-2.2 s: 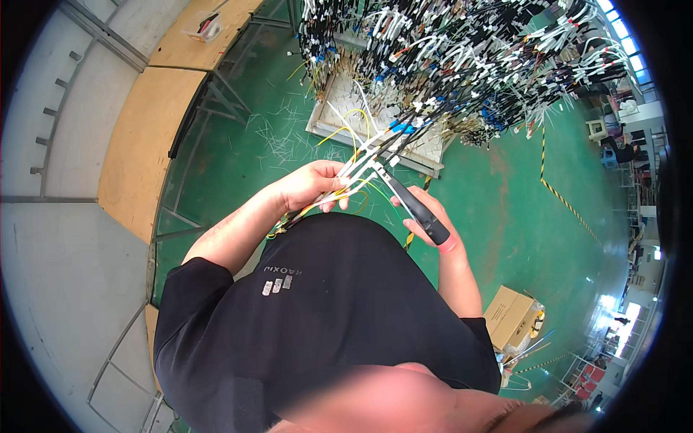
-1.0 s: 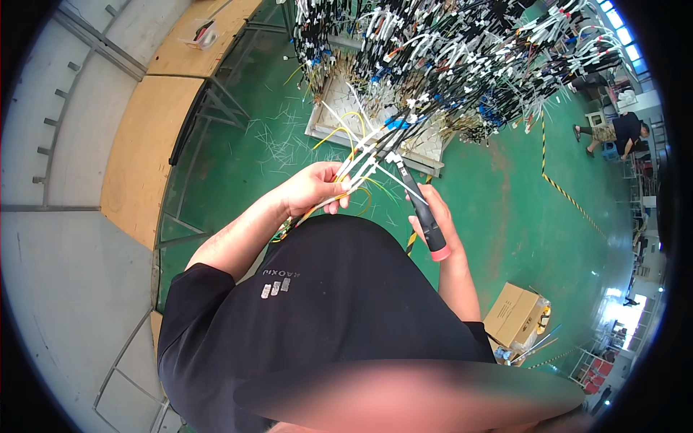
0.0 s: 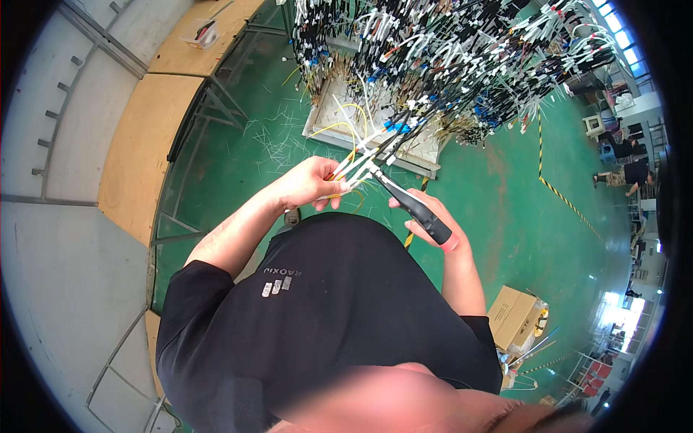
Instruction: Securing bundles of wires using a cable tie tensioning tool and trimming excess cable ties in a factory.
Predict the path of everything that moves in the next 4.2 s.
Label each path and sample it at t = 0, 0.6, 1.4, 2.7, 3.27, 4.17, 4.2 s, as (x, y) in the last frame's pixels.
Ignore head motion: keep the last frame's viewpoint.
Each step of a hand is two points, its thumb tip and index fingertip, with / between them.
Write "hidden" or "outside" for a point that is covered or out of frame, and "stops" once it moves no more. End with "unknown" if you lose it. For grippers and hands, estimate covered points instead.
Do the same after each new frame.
black cable tie gun with red cap: (420, 211) (427, 209) (433, 204) (422, 202) (482, 211) (421, 202) (420, 202)
wire harness with yellow and green leads: (361, 162) (364, 163) (369, 167) (351, 146) (345, 144) (352, 138) (353, 138)
left hand: (349, 186)/(342, 190) (350, 188)/(349, 188) (356, 185)/(359, 185) (323, 158)/(322, 169) stops
right hand: (408, 226)/(398, 203) (425, 207)/(427, 190) (413, 221)/(415, 197) (403, 212)/(402, 185) (463, 226)/(455, 200) (405, 214)/(401, 193) (404, 211)/(400, 190)

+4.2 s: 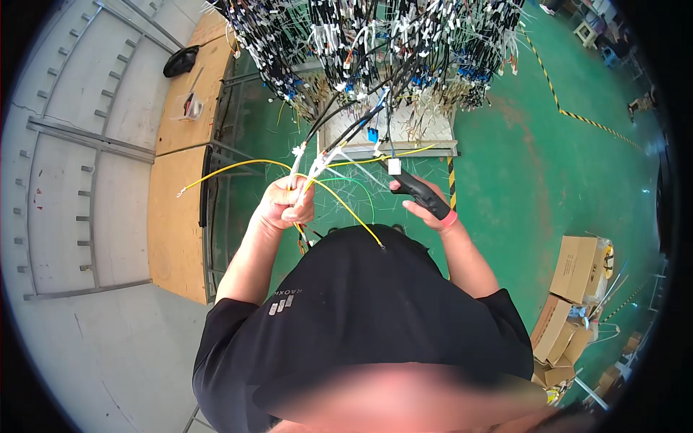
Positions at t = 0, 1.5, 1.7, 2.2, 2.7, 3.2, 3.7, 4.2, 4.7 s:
black cable tie gun with red cap: (419, 192) (409, 200) (389, 195) (379, 199) (394, 198) (382, 193) stops
left hand: (296, 189)/(300, 203) (299, 198)/(303, 210) (299, 200)/(294, 209) (304, 192)/(311, 205) (301, 186)/(309, 199) (301, 195)/(299, 206) (316, 179)/(296, 155) (307, 166)/(311, 157) (317, 165)/(319, 165)
right hand: (406, 207)/(395, 188) (398, 203)/(392, 179) (386, 191)/(380, 172) (396, 181)/(382, 170) (394, 189)/(388, 171) (364, 208)/(351, 179) (368, 201)/(359, 180) (371, 200)/(361, 185) (372, 202)/(377, 197)

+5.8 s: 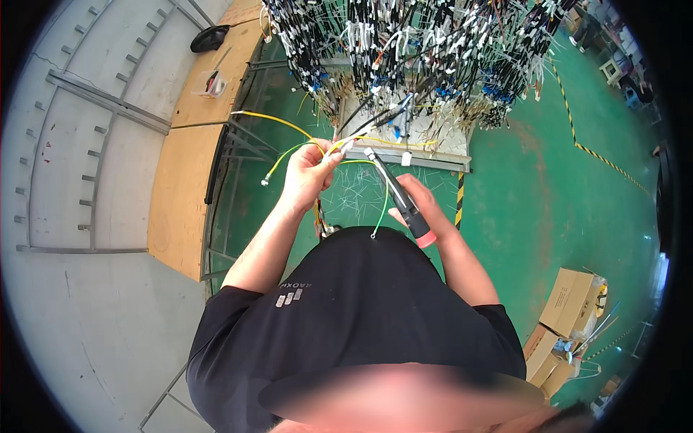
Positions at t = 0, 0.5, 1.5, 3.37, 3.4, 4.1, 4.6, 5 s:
black cable tie gun with red cap: (404, 202) (427, 199) (443, 213) (490, 190) (490, 187) (508, 150) (517, 115) (531, 84)
wire harness with yellow and green leads: (346, 144) (365, 163) hidden hidden hidden hidden hidden hidden
black and white red-banded wire bundle: hidden hidden hidden outside outside outside (487, 3) (485, 3)
left hand: (340, 153)/(337, 150) (344, 184)/(341, 158) (390, 173)/(395, 172) (475, 62)/(476, 41) (477, 60)/(477, 37) (484, 48)/(476, 33) (474, 20)/(471, 27) (472, 18)/(480, 30)
right hand: (389, 209)/(395, 191) (431, 200)/(435, 184) (444, 222)/(444, 207) (477, 196)/(480, 190) (478, 194)/(481, 189) (501, 158)/(499, 153) (511, 127)/(505, 111) (523, 93)/(513, 73)

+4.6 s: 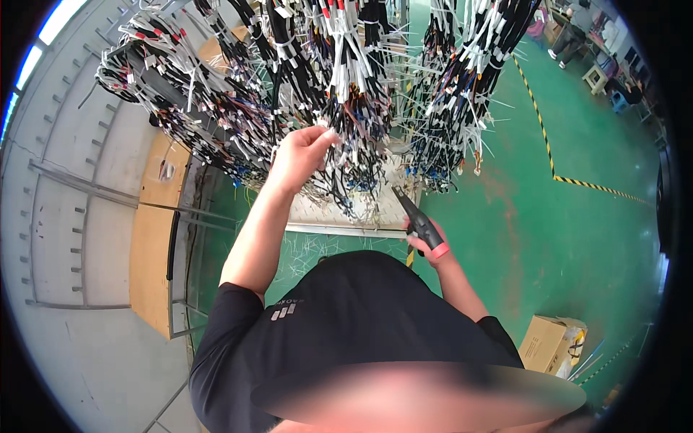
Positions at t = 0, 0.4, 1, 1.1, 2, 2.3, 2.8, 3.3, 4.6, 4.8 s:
black cable tie gun with red cap: (421, 223) (418, 205) (395, 184) (395, 182) (391, 175) (371, 204) (382, 233) (421, 261) (476, 223) (475, 199)
wire bundle with long cable tie tails: (466, 87) (466, 87) (466, 87) (466, 87) (466, 87) (466, 87) (466, 87) (466, 87) (444, 102) (455, 108)
left hand: (330, 132)/(332, 140) (324, 133)/(339, 146) (327, 131)/(344, 137) (327, 132)/(345, 136) (331, 132)/(347, 132) (348, 162)/(345, 135) (333, 210)/(333, 190) (365, 170)/(362, 156) (384, 88)/(419, 109) (412, 101)/(431, 118)
right hand: (408, 241)/(406, 220) (399, 225)/(391, 194) (379, 202)/(369, 174) (379, 202)/(368, 174) (379, 191)/(386, 178) (380, 200)/(377, 184) (386, 227)/(383, 211) (411, 269)/(423, 253) (455, 230)/(464, 215) (455, 210)/(464, 183)

